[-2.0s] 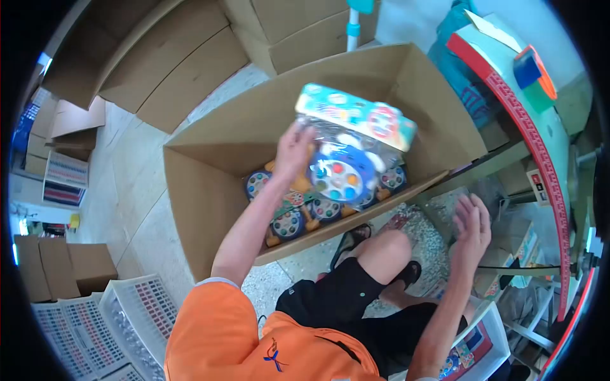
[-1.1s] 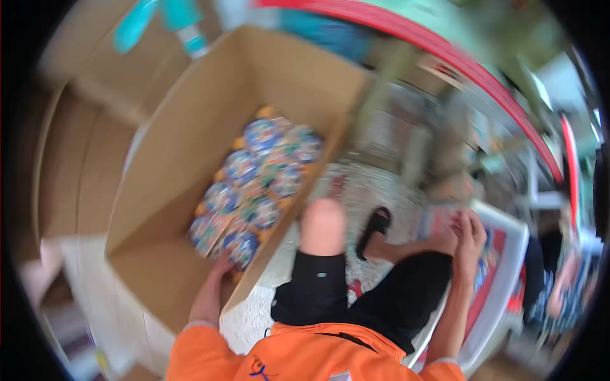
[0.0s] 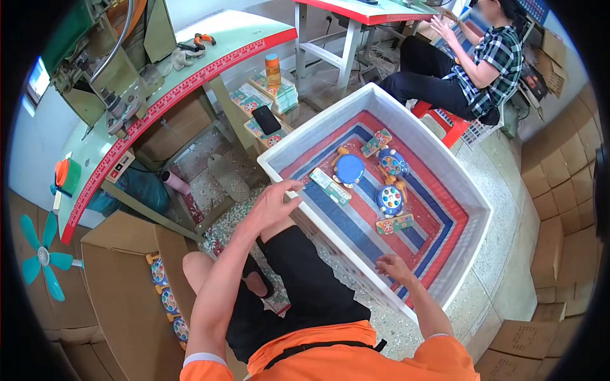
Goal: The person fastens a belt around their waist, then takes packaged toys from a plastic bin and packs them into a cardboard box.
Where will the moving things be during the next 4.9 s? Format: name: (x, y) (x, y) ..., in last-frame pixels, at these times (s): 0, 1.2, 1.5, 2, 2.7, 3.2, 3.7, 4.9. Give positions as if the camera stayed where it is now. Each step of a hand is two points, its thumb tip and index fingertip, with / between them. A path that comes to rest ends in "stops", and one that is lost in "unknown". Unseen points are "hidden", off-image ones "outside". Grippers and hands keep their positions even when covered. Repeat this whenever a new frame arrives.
packaged blue whack-a-mole toy: (344, 173) (341, 164) (355, 169) (356, 176) (368, 153) (364, 145) (372, 157) (359, 143)
packaged blue whack-a-mole toy: (391, 205) (391, 205) (391, 205) (369, 192) (313, 151) stops
left hand: (299, 200)/(299, 186) (302, 163)/(300, 158) stops
right hand: (378, 263)/(377, 262) (340, 193)/(349, 194) (367, 198)/(372, 196) (367, 208)/(369, 210) (391, 162)/(393, 164) (388, 160)/(390, 162) (393, 171)/(394, 169) (389, 158)/(392, 160)

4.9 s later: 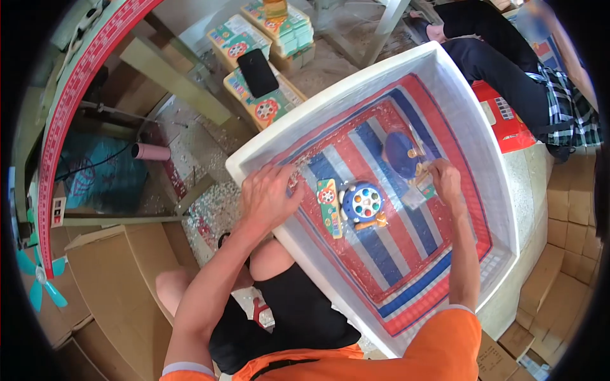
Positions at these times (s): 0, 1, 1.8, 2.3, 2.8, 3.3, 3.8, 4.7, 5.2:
packaged blue whack-a-mole toy: (406, 162) (377, 218) (362, 265) (359, 245) (360, 252) (366, 259) (346, 249) (350, 241) (355, 263)
packaged blue whack-a-mole toy: (356, 205) (356, 205) (356, 205) (356, 205) (356, 205) (356, 205) (356, 205) (372, 196) (362, 212)
packaged blue whack-a-mole toy: (438, 139) (438, 139) (438, 139) (438, 139) (438, 139) (438, 139) (326, 234) (340, 218) hidden
right hand: (434, 167)/(437, 169) (423, 225)/(418, 222) (406, 226)/(397, 226) (368, 214)/(376, 199) (363, 228)/(348, 211) (371, 245)/(366, 240) (340, 214)/(335, 212) (335, 209)/(335, 207) (404, 215)/(403, 213)

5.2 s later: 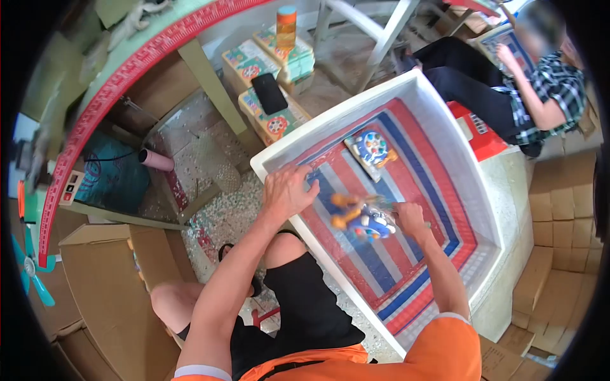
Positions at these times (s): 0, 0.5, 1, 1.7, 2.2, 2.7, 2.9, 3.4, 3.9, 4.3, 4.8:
packaged blue whack-a-mole toy: (370, 223) outside hidden outside outside outside outside (112, 361) (79, 280) stops
left hand: (313, 182)/(307, 173) (375, 285)/(391, 236) outside (102, 370)/(91, 355) (94, 378)/(78, 363) unknown
right hand: (395, 215)/(394, 213) (456, 288)/(462, 288) outside (200, 360)/(196, 302) (114, 371)/(99, 344) outside/(89, 363) (103, 380)/(83, 352) unknown

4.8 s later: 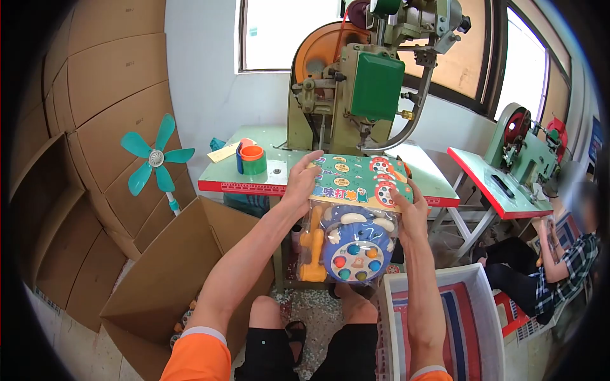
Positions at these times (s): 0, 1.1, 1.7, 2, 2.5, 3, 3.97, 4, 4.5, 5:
packaged blue whack-a-mole toy: (352, 238) (377, 236) (376, 236) (368, 246) (357, 229) (355, 213) (346, 241) (344, 249) (349, 310) (305, 288)
packaged blue whack-a-mole toy: hidden (310, 200) (308, 203) hidden hidden hidden hidden hidden hidden (214, 257)
packaged blue whack-a-mole toy: hidden (345, 207) (344, 207) (333, 214) (297, 252) (300, 239) hidden hidden hidden hidden
left hand: (321, 171)/(323, 154) (318, 156)/(318, 153) (317, 157)/(318, 155) (307, 178)/(310, 170) (306, 199)/(319, 182) (309, 173)/(323, 161) (302, 204)/(315, 192) (300, 212)/(313, 199) (261, 299)/(265, 277) (202, 254)/(211, 256)
right hand: (394, 190)/(402, 180) (402, 179)/(408, 176) (401, 180)/(403, 177) (403, 203)/(401, 198) (402, 180)/(399, 179) (399, 164)/(395, 164) (387, 203)/(384, 194) (384, 213)/(378, 204) (371, 276)/(373, 260) (314, 242)/(319, 231)

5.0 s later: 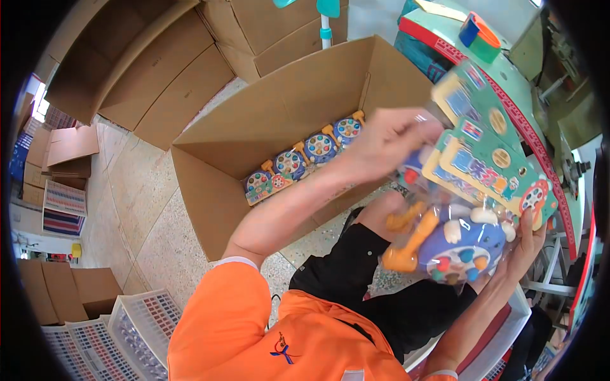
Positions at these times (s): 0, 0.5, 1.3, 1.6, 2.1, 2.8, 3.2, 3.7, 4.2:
packaged blue whack-a-mole toy: (464, 229) (481, 180) (450, 155) (437, 141) (435, 134) (432, 126) (382, 121) (380, 148) (380, 148)
packaged blue whack-a-mole toy: (434, 143) (311, 148) (323, 186) stops
packaged blue whack-a-mole toy: hidden hidden hidden (384, 114) (353, 170) (355, 169) (367, 158) (354, 175) (350, 165)
left hand: (433, 133)/(437, 142) (280, 137)/(285, 139) (352, 143)/(347, 126) (369, 103)/(375, 101) (331, 179)/(327, 181) (354, 176)/(352, 156) (366, 122)/(366, 117) (365, 165)/(358, 158) (376, 167)/(380, 163)
right hand: (532, 212)/(535, 199) (528, 171)/(533, 166) (502, 135)/(504, 130) (490, 113)/(495, 107) unknown

